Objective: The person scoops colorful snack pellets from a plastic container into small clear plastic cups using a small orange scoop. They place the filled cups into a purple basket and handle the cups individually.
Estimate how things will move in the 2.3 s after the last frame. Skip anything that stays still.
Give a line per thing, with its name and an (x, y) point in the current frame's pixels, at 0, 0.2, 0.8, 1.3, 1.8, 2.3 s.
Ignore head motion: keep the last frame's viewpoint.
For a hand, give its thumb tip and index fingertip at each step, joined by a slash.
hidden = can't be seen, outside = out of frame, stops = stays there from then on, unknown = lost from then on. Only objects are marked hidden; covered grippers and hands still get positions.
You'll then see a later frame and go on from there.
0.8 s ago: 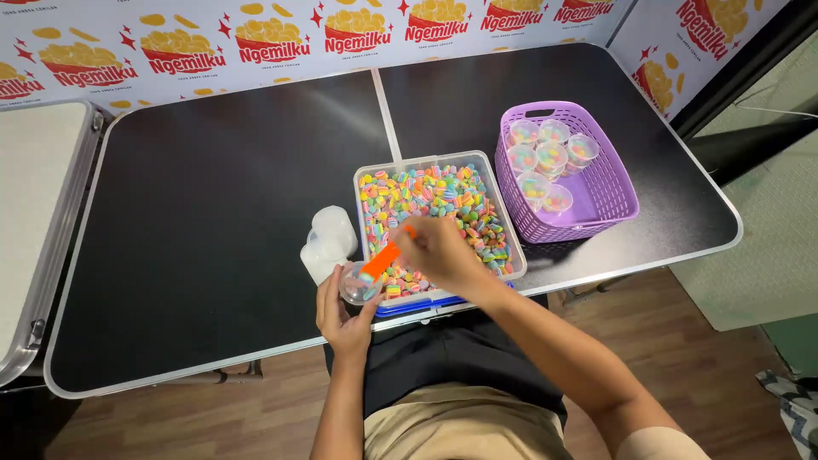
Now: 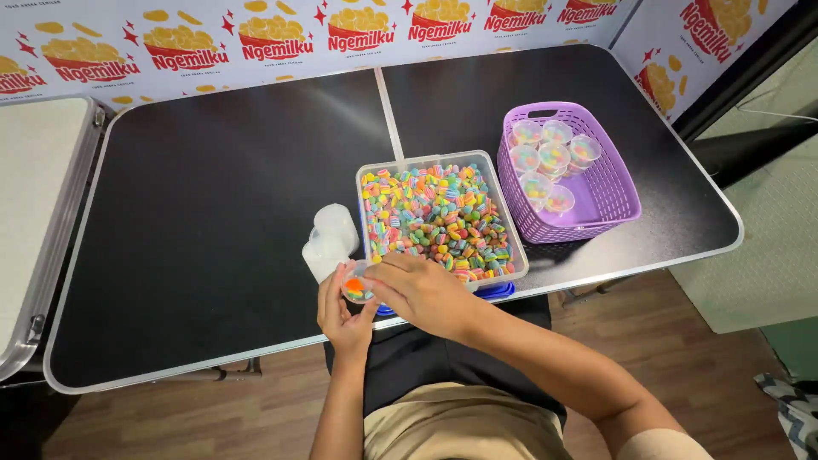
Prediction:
small orange scoop: (357, 286) (359, 288) (424, 241) (408, 242) (404, 228) (408, 216)
right hand: (371, 284)/(365, 280) (369, 283)/(364, 281) (443, 233)/(437, 232) (422, 234)/(415, 236) (423, 222)/(414, 220) (426, 221)/(418, 216)

